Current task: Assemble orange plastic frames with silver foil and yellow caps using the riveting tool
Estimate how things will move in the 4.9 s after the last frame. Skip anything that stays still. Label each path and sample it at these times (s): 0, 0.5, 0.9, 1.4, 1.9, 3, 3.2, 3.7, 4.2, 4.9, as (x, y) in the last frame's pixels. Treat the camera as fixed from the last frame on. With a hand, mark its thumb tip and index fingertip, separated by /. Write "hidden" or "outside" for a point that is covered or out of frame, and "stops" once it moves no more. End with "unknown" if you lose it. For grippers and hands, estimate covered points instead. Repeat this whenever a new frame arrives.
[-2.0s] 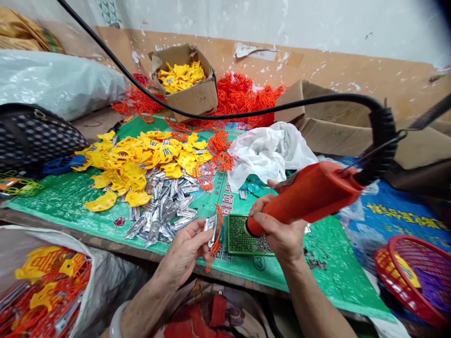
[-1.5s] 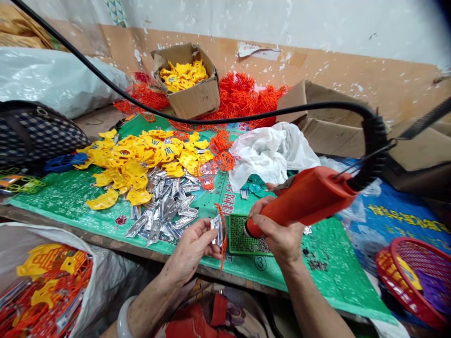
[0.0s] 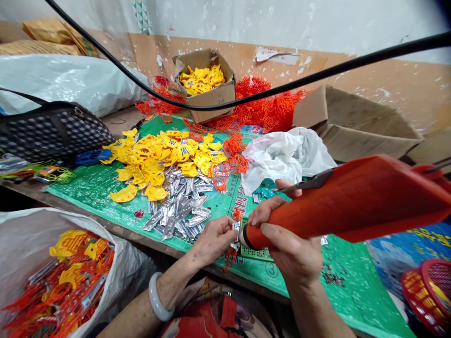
red electric screwdriver: hidden hidden hidden (369, 184) (373, 153) stops
orange plastic lattice frame: (233, 240) (234, 240) (233, 228) (231, 213) (239, 226) (214, 255) (201, 254) (177, 262) (172, 251) (174, 245)
silver plastic piece: hidden hidden hidden (344, 236) (318, 228) (223, 262) (210, 268) (216, 235) (215, 246) (212, 262)
right hand: (261, 223)/(273, 192) (251, 232)/(258, 220) (245, 238)/(257, 225) (280, 196)/(286, 187) (331, 238)/(309, 229) (228, 258)/(227, 241) (215, 265)/(217, 244) (221, 231)/(223, 216) (224, 250)/(215, 245) (199, 195)/(201, 189)

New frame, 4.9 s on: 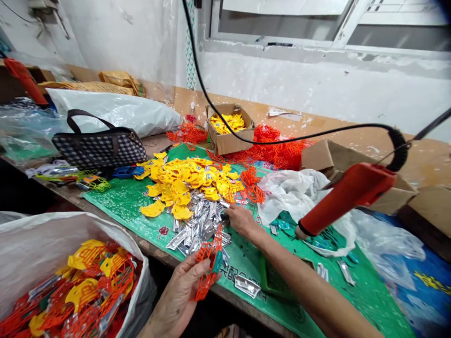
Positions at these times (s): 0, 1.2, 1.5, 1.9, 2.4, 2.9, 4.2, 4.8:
orange plastic lattice frame: (209, 263) (270, 267) (280, 286) (282, 299) (282, 298) (285, 303) (287, 288) (282, 287)
silver plastic piece: hidden (279, 288) (290, 316) (295, 328) (292, 328) hidden hidden hidden
left hand: (211, 259)/(211, 251) (267, 291)/(277, 285) outside/(283, 302) outside/(283, 306) outside/(280, 316) outside/(283, 320) (269, 301)/(279, 307) (267, 304)/(280, 312)
right hand: (222, 218)/(223, 212) (279, 290)/(278, 283) (300, 313)/(298, 298) (302, 328)/(303, 315) (301, 327)/(300, 312) (302, 333)/(294, 318) (300, 321)/(301, 309) (297, 318)/(292, 307)

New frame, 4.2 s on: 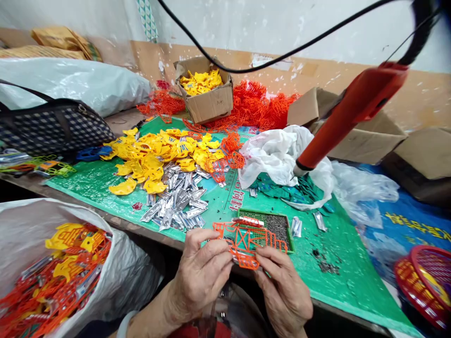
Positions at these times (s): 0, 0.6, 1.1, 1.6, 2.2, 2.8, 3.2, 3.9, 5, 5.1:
red electric screwdriver: (347, 116) (347, 116) (347, 116) (347, 116) (347, 116) (347, 116) (347, 116) (341, 124) (305, 178) (307, 178)
orange plastic lattice frame: (247, 243) (244, 243) (245, 242) (243, 245) (241, 248) (235, 255) (222, 259) (206, 249) (219, 239) (220, 239)
silver plastic piece: hidden hidden hidden hidden hidden (237, 274) (227, 245) (212, 236) (224, 233) (225, 233)
left hand: (227, 257)/(235, 260) (226, 259)/(237, 264) (226, 264)/(238, 265) (231, 267)/(242, 272) (228, 273)/(241, 276) (227, 277)/(231, 292) (233, 252)/(238, 255) (219, 242)/(223, 232) (227, 237)/(233, 233) (228, 236)/(234, 233)
right hand: (259, 268)/(256, 259) (256, 266)/(251, 258) (257, 266)/(251, 259) (252, 265)/(253, 259) (247, 269)/(249, 266) (243, 278)/(241, 274) (281, 234)/(284, 216) (307, 144)/(315, 130) (261, 194)/(266, 193) (261, 194)/(266, 193)

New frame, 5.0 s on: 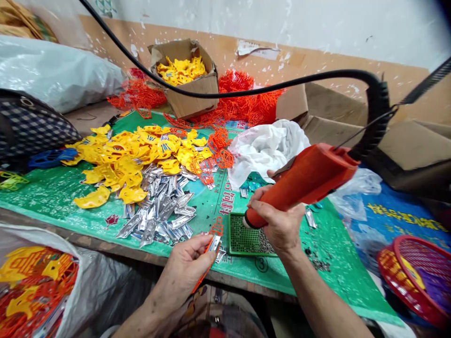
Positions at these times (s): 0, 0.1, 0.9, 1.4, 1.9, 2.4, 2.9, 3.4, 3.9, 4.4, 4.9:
red electric screwdriver: (302, 184) (302, 184) (304, 183) (302, 185) (306, 185) hidden hidden hidden hidden (314, 199) (309, 201)
right hand: (253, 201)/(259, 199) (252, 201)/(258, 199) (254, 202)/(259, 200) (252, 203)/(257, 203) (257, 201)/(263, 198) (250, 218)/(269, 178) (234, 216)/(256, 171) (228, 223)/(254, 177) (253, 223)/(277, 178) (257, 211)/(266, 210) (254, 211)/(262, 208)

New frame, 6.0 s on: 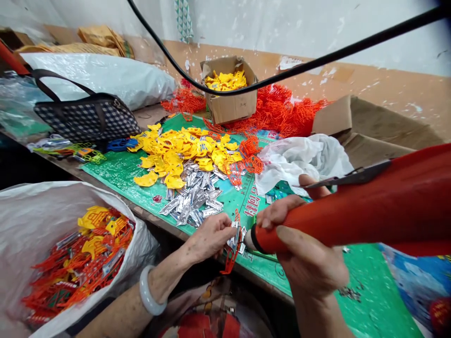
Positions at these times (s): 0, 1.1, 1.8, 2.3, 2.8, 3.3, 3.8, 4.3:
red electric screwdriver: (363, 208) (355, 194) (371, 192) (370, 194) (375, 199) (379, 200) (384, 202) (384, 201)
orange plastic lattice frame: (233, 245) (234, 246) (236, 251) (240, 249) stops
silver plastic piece: (233, 235) (235, 234) (239, 244) stops
left hand: (238, 230)/(232, 233) (242, 230)/(235, 235) (241, 239)/(250, 236) (243, 240)/(246, 244) (245, 238)/(246, 244) (246, 239)/(245, 245) (248, 240)/(247, 244) (248, 240)/(249, 247)
right hand: (277, 225)/(306, 180) (263, 217)/(269, 212) (287, 208)/(308, 171) (289, 209)/(311, 174) (292, 213)/(312, 181) (293, 213)/(317, 179) (294, 214)/(320, 176) (291, 215)/(306, 206)

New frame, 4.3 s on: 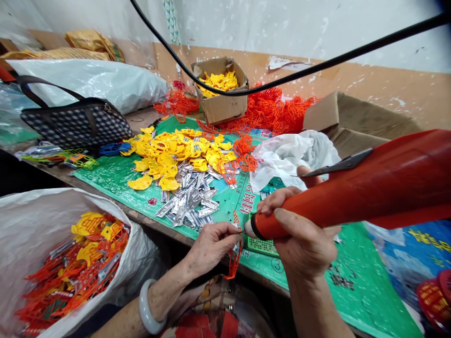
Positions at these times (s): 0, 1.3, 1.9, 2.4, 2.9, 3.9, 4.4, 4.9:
red electric screwdriver: (356, 190) (349, 203) (348, 206) (346, 208) (348, 208) (350, 212) (358, 224) (380, 215)
left hand: (242, 237)/(243, 244) (237, 230)/(237, 220) (239, 232)/(241, 224) (238, 231)/(241, 224) (240, 231)/(241, 223) (242, 230)/(238, 235) (245, 227)/(243, 235) (236, 231)/(232, 239)
right hand: (276, 208)/(290, 199) (267, 221)/(289, 183) (269, 226)/(290, 189) (270, 226)/(296, 189) (271, 226)/(294, 189) (256, 230)/(269, 211) (246, 232)/(260, 218) (280, 226)/(298, 198)

